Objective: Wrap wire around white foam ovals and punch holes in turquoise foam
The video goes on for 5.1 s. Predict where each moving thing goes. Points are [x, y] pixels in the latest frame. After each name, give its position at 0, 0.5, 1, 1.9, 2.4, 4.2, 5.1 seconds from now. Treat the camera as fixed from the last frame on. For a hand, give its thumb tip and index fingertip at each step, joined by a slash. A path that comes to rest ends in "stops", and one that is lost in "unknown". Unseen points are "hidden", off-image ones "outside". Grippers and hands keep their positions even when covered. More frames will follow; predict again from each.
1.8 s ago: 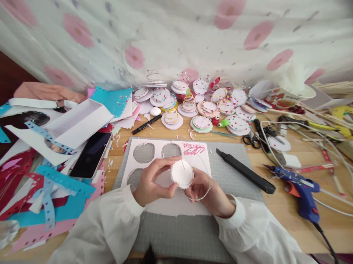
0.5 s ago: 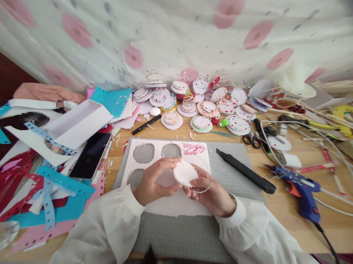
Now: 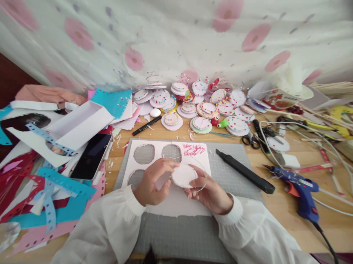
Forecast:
white foam oval with thin wire: [184, 176] [184, 173] [184, 169] [181, 168] [177, 167] [170, 160] [178, 175]
blue hot glue gun: [300, 189] [300, 189] [300, 189] [300, 189] [300, 189] hidden [199, 162]
left hand: [170, 182]/[177, 175] [168, 171]/[174, 170] [175, 175]/[180, 169] [179, 179]/[179, 182] [180, 177]/[176, 181] [177, 172]/[174, 177] [186, 192]/[184, 196]
right hand: [190, 183]/[182, 173] [188, 182]/[179, 169] [187, 177]/[181, 166] [188, 169]/[186, 176] [195, 161]/[189, 172] unknown

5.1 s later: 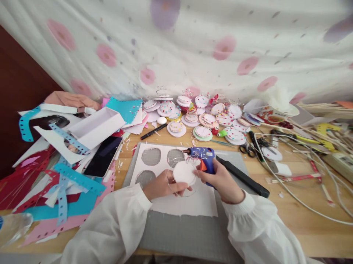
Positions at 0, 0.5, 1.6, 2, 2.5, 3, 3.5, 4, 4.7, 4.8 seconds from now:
white foam oval with thin wire: [184, 174] [183, 174] [193, 183] [193, 183] [193, 183] [193, 183] [193, 170] [195, 168] [188, 173] [187, 172]
blue hot glue gun: [204, 159] [204, 156] [212, 184] [216, 198] [211, 193] [245, 171] [234, 155] [217, 159] [209, 161] [208, 162]
left hand: [192, 187]/[189, 193] [189, 194]/[185, 161] outside/[311, 255] outside outside [254, 256]/[267, 226] [191, 185]/[192, 162] [193, 194]/[191, 161] [195, 191]/[190, 159] [193, 188]/[187, 158]

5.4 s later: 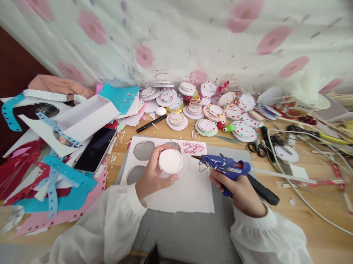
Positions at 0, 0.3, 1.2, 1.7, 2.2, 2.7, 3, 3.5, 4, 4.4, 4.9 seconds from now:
blue hot glue gun: [227, 168] [222, 171] [218, 172] stops
right hand: [211, 170]/[215, 178] [209, 175]/[213, 180] [206, 176]/[211, 179] [207, 176]/[211, 177] [208, 176]/[211, 177] [208, 176]/[213, 178] stops

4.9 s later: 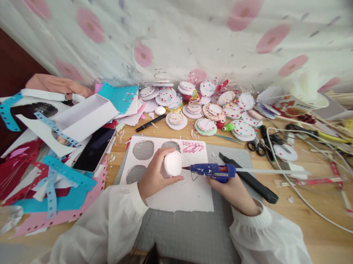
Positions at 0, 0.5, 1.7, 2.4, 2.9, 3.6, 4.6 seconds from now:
blue hot glue gun: [215, 172] [215, 172] [215, 173] [216, 173] [217, 171] [220, 169] [222, 166]
right hand: [209, 178]/[210, 179] [210, 178]/[211, 179] [210, 179]/[211, 182] [211, 179]/[213, 180] [212, 177]/[214, 179] [211, 174]/[215, 176] [210, 169]/[214, 173]

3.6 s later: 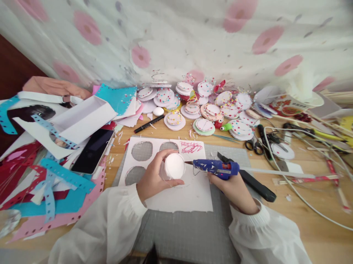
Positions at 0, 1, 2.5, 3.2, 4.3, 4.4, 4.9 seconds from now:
white foam oval with thin wire: [174, 166] [176, 164] [179, 168] [179, 169] [180, 170] stops
left hand: [183, 184]/[174, 151] [182, 179]/[175, 152] [183, 185]/[179, 155] [183, 185]/[181, 156] [184, 188]/[182, 158] stops

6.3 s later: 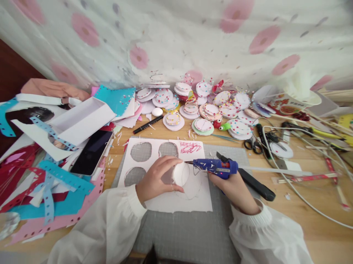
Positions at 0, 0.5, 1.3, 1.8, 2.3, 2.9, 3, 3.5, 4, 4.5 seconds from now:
white foam oval with thin wire: [181, 174] [182, 175] [177, 167] [172, 165] [169, 164] [162, 160] [163, 160] [174, 156] [169, 159] [167, 163]
blue hot glue gun: [217, 168] [218, 168] [223, 163] [249, 176] [294, 196] [298, 201] stops
left hand: [185, 192]/[184, 161] [185, 193]/[185, 162] [182, 183]/[175, 155] [178, 180]/[169, 154] [177, 177]/[167, 154] [168, 166]/[160, 152] [168, 167]/[162, 152] [175, 173]/[167, 148] [164, 165]/[168, 147] [165, 173]/[168, 146]
right hand: [211, 173]/[216, 176] [211, 174]/[215, 175] [209, 167]/[213, 171] [243, 189]/[247, 176] [292, 194]/[299, 187] [164, 177]/[161, 165] [165, 176]/[162, 164] [181, 173]/[175, 163] [182, 180]/[174, 174] [184, 182]/[176, 177]

